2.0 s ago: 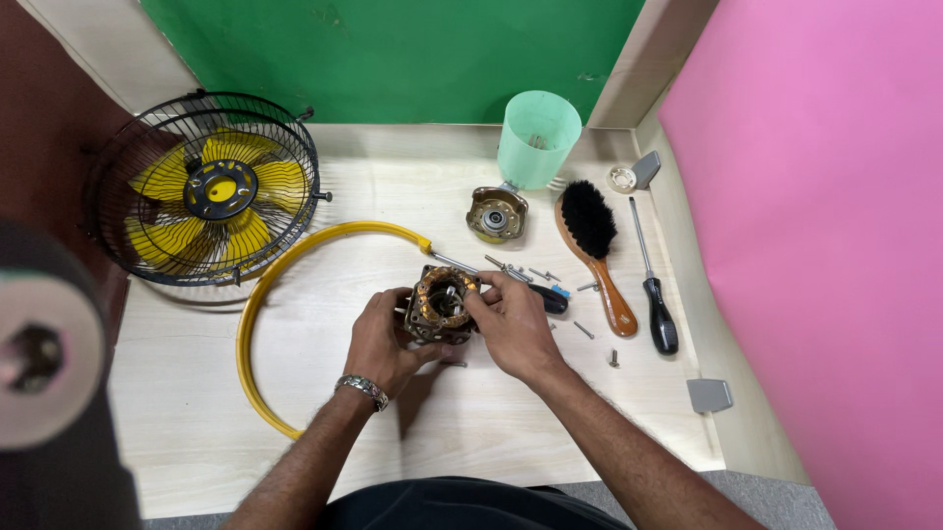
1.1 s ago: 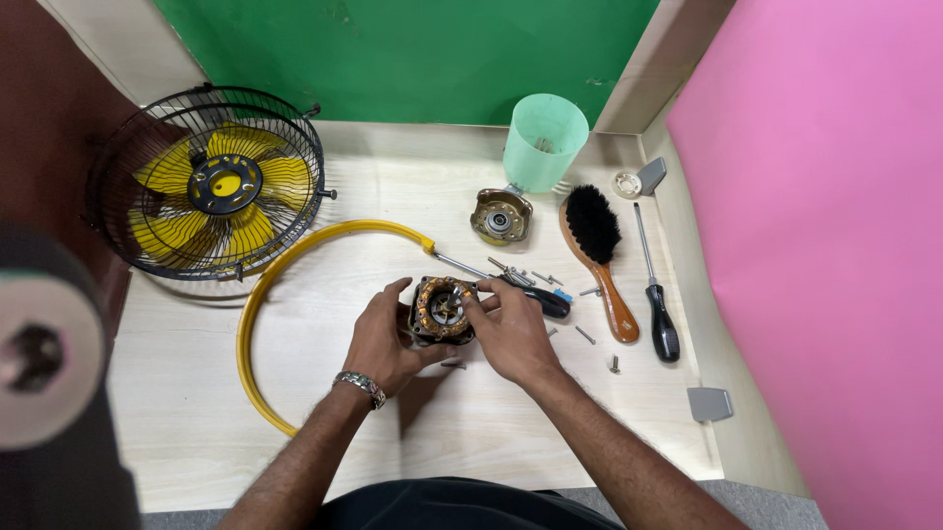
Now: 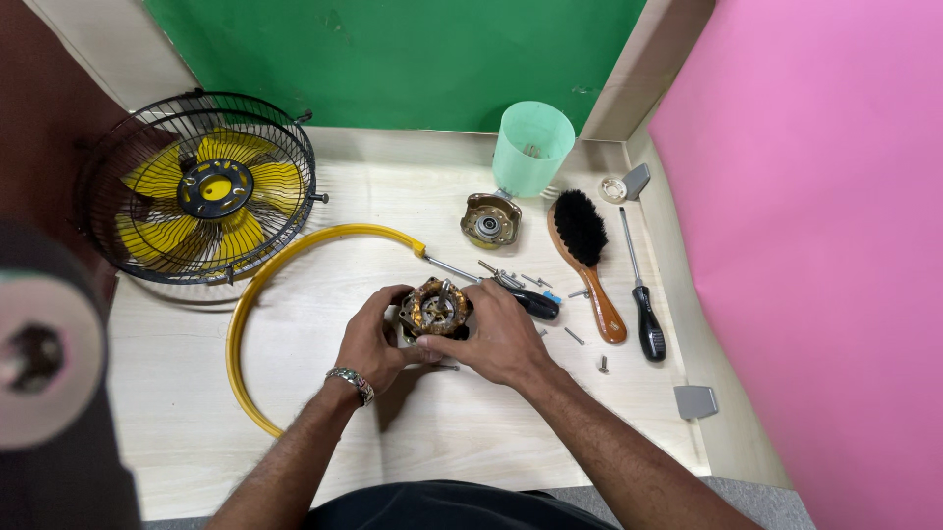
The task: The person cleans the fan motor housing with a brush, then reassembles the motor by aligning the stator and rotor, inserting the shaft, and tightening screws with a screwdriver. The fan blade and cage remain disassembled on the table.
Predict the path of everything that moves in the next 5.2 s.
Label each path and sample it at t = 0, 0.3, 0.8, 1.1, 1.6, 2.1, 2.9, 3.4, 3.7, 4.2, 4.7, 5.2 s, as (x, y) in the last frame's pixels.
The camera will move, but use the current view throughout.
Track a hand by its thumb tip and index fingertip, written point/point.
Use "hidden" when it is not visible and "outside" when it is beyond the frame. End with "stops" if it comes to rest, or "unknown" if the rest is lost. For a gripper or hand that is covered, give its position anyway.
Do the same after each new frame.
left hand: (438, 358)/(411, 294) (435, 360)/(413, 290) (437, 361)/(413, 292) (445, 366)/(414, 293) (440, 352)/(407, 292) (409, 306)/(413, 304) (406, 318)/(407, 303) (405, 316)/(407, 304) (407, 315)/(410, 304) (406, 318)/(412, 306) (428, 317)/(415, 316) (412, 308)/(397, 313)
right hand: (421, 353)/(460, 304) (426, 362)/(455, 292) (440, 352)/(456, 283) (439, 350)/(454, 287) (449, 339)/(473, 290) (453, 316)/(469, 301) (465, 309)/(468, 303) (463, 311)/(468, 306) (463, 312)/(469, 304) (459, 312)/(468, 307) (466, 304)/(468, 316) (468, 308)/(461, 306)

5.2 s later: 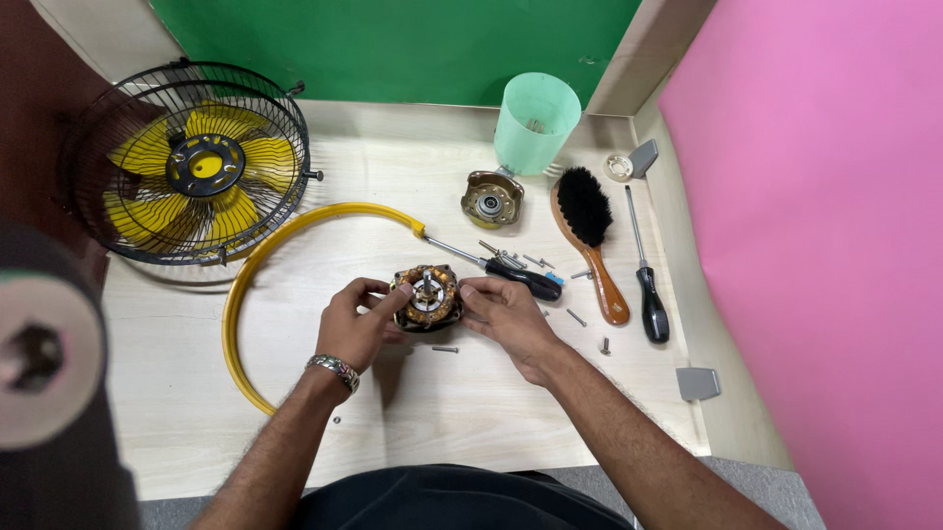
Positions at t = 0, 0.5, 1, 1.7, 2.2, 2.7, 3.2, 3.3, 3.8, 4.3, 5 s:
left hand: (407, 289)/(392, 294) (362, 283)/(373, 297) (351, 275)/(370, 285) (359, 282)/(381, 297) (368, 256)/(389, 270) (372, 294)/(399, 339) (387, 271)/(376, 276) (399, 279)/(390, 286) (403, 285)/(392, 296) stops
right hand: (464, 289)/(458, 287) (449, 299)/(449, 273) (457, 252)/(435, 267) (486, 273)/(459, 297) (481, 286)/(451, 320) (508, 234)/(482, 250) (476, 277)/(460, 289) (474, 275)/(459, 287) (458, 293)/(454, 292) (421, 276)/(428, 275) (435, 281)/(413, 277)

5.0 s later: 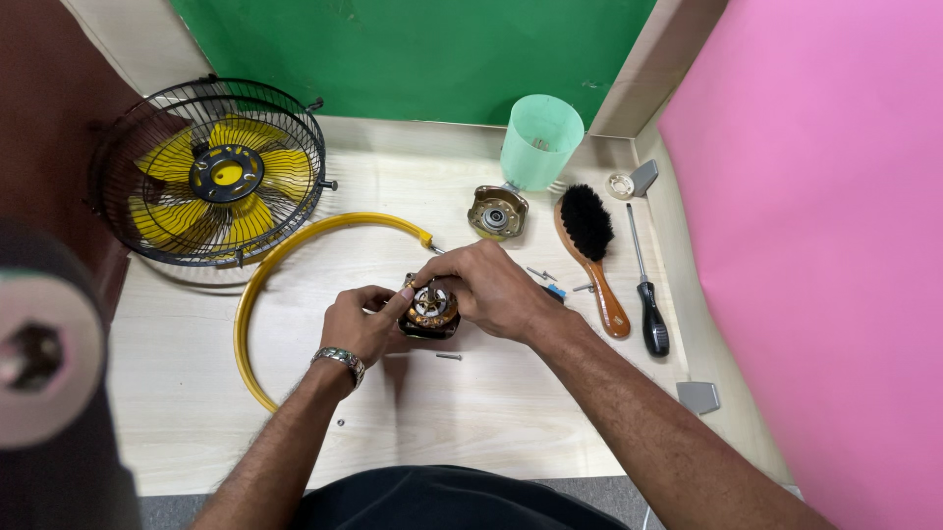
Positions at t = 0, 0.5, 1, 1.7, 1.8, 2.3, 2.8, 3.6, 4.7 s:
stator with copper windings: (430, 305) (427, 309) (416, 313) (422, 311) (421, 311) (431, 305) (434, 306) (466, 347) (466, 347)
dark motor housing with rotor and shaft: (429, 318) (426, 322) (418, 326) (423, 324) (423, 324) (431, 318) (433, 319) (456, 351) (456, 351)
perforated brass-colored motor cover: (497, 213) (497, 213) (497, 213) (497, 213) (497, 213) (497, 213) (501, 223) (511, 207) (457, 285)
left hand: (410, 294)/(395, 306) (409, 292)/(397, 306) (410, 294)/(399, 307) (412, 296)/(400, 309) (412, 295)/(401, 309) (406, 295)/(394, 311) (410, 298)/(392, 301) (411, 276)/(398, 277) (403, 281)/(419, 298)
right hand: (439, 289)/(419, 284) (429, 286)/(427, 282) (421, 272)/(447, 292) (425, 280)/(450, 293) (426, 278)/(449, 295) (510, 253)/(517, 227) (501, 260)/(509, 243) (544, 222)/(525, 225) (475, 287)/(466, 320)

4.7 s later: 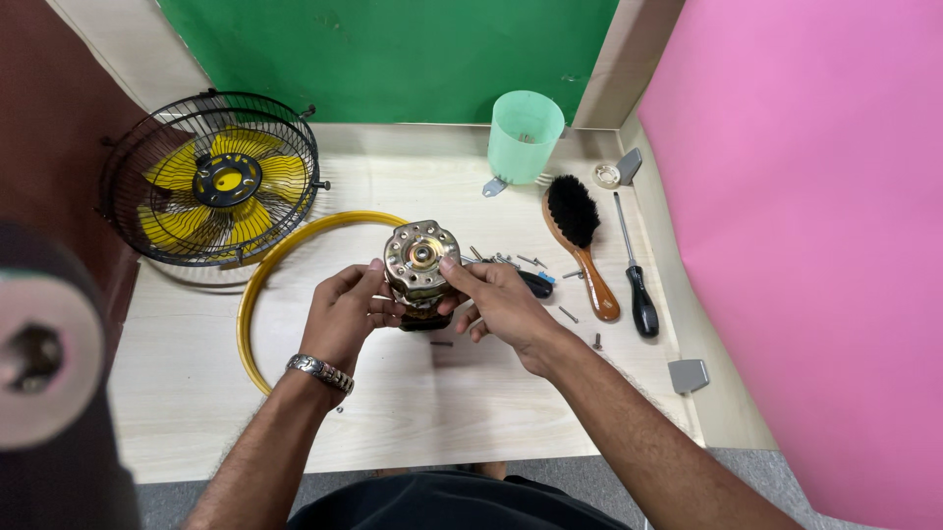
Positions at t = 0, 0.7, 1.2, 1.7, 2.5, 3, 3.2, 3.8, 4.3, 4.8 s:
stator with copper windings: (424, 311) (424, 311) (424, 311) (424, 311) (412, 314) (406, 252) (403, 251) (422, 247) (405, 238) (408, 293)
dark motor housing with rotor and shaft: (424, 322) (424, 322) (424, 322) (424, 322) (414, 325) (407, 244) (405, 240) (415, 232) (409, 229) (409, 276)
perforated brass-colored motor cover: (421, 258) (420, 267) (419, 267) (416, 289) (416, 294) (417, 287) (421, 286) (431, 289) (425, 278) (415, 300)
left hand: (378, 263)/(396, 280) (393, 273)/(397, 291) (394, 272)/(392, 290) (394, 298)/(382, 293) (399, 291)/(391, 305) (407, 303)/(381, 271) (419, 321)/(393, 266) (404, 315)/(418, 257) (412, 316)/(392, 234) (401, 299)/(387, 288)
right hand: (445, 263)/(441, 298) (444, 276)/(441, 309) (443, 278)/(445, 311) (448, 282)/(460, 289) (447, 294)/(444, 301) (439, 303)/(444, 264) (442, 307)/(443, 258) (449, 303)/(455, 248) (445, 303)/(449, 238) (430, 297)/(443, 303)

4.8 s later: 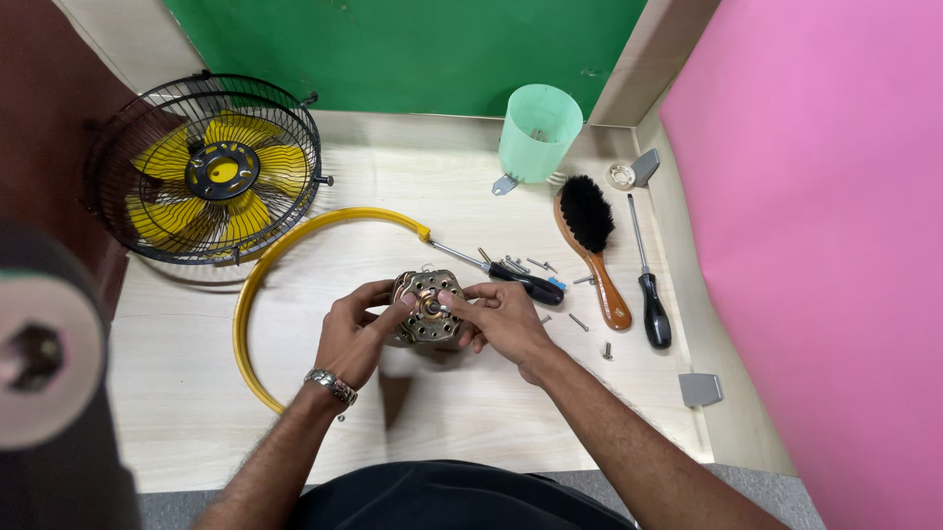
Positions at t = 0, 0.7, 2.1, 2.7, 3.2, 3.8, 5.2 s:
dark motor housing with rotor and shaft: (430, 287) (427, 338) (425, 327) (420, 331) (418, 329) (425, 327) hidden
perforated brass-colored motor cover: (429, 305) (424, 301) (422, 291) (421, 291) (415, 291) stops
black-handled screwdriver: (514, 280) (514, 280) (514, 280) (514, 280) (514, 280) (520, 265) (534, 269)
left hand: (412, 300)/(396, 286) (404, 296)/(400, 277) (412, 308)/(383, 298) (384, 305)/(390, 316) (381, 314)/(395, 333) (383, 307)/(371, 286) (434, 317)/(393, 274)
right hand: (442, 299)/(453, 302) (441, 285)/(451, 280) (463, 295)/(457, 298) (464, 302)/(461, 305) (457, 302)/(454, 304) (531, 286)/(538, 271) (513, 270)/(524, 274)

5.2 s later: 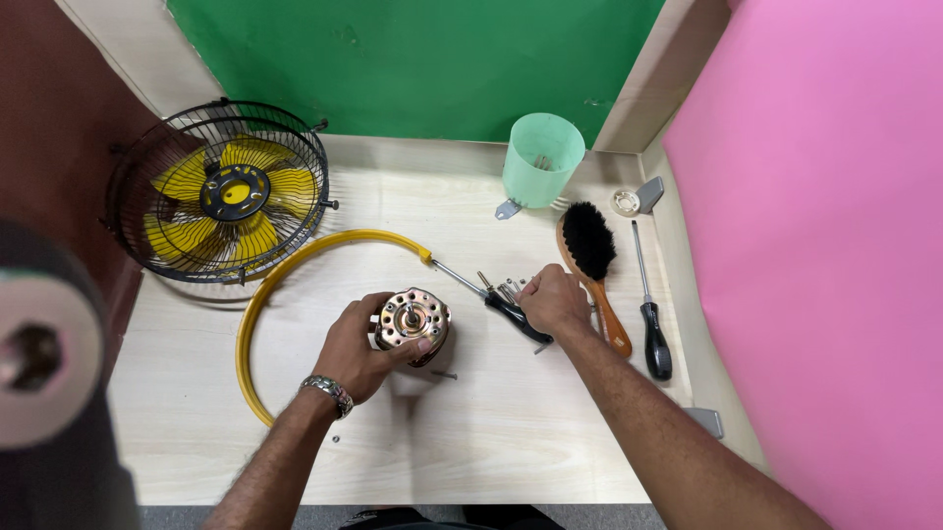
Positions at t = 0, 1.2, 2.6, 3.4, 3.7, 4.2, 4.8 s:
stator with copper windings: (415, 343) (414, 340) (421, 309) (408, 304) stops
perforated brass-colored motor cover: (411, 321) (413, 320) (401, 302) (387, 301) (387, 299) stops
long silver bolt: hidden (446, 304) hidden (418, 283) stops
left hand: (431, 347)/(394, 302) (434, 345)/(393, 304) (434, 320)/(372, 276) (414, 317)/(355, 302) (414, 313)/(395, 279) (413, 311)/(404, 276) (434, 329)/(401, 275)
right hand: (515, 300)/(527, 304) (442, 301)/(454, 309) (446, 326)/(443, 321) (427, 310)/(438, 312) (426, 309)/(436, 312) (522, 288)/(524, 282) (535, 282)/(540, 282)

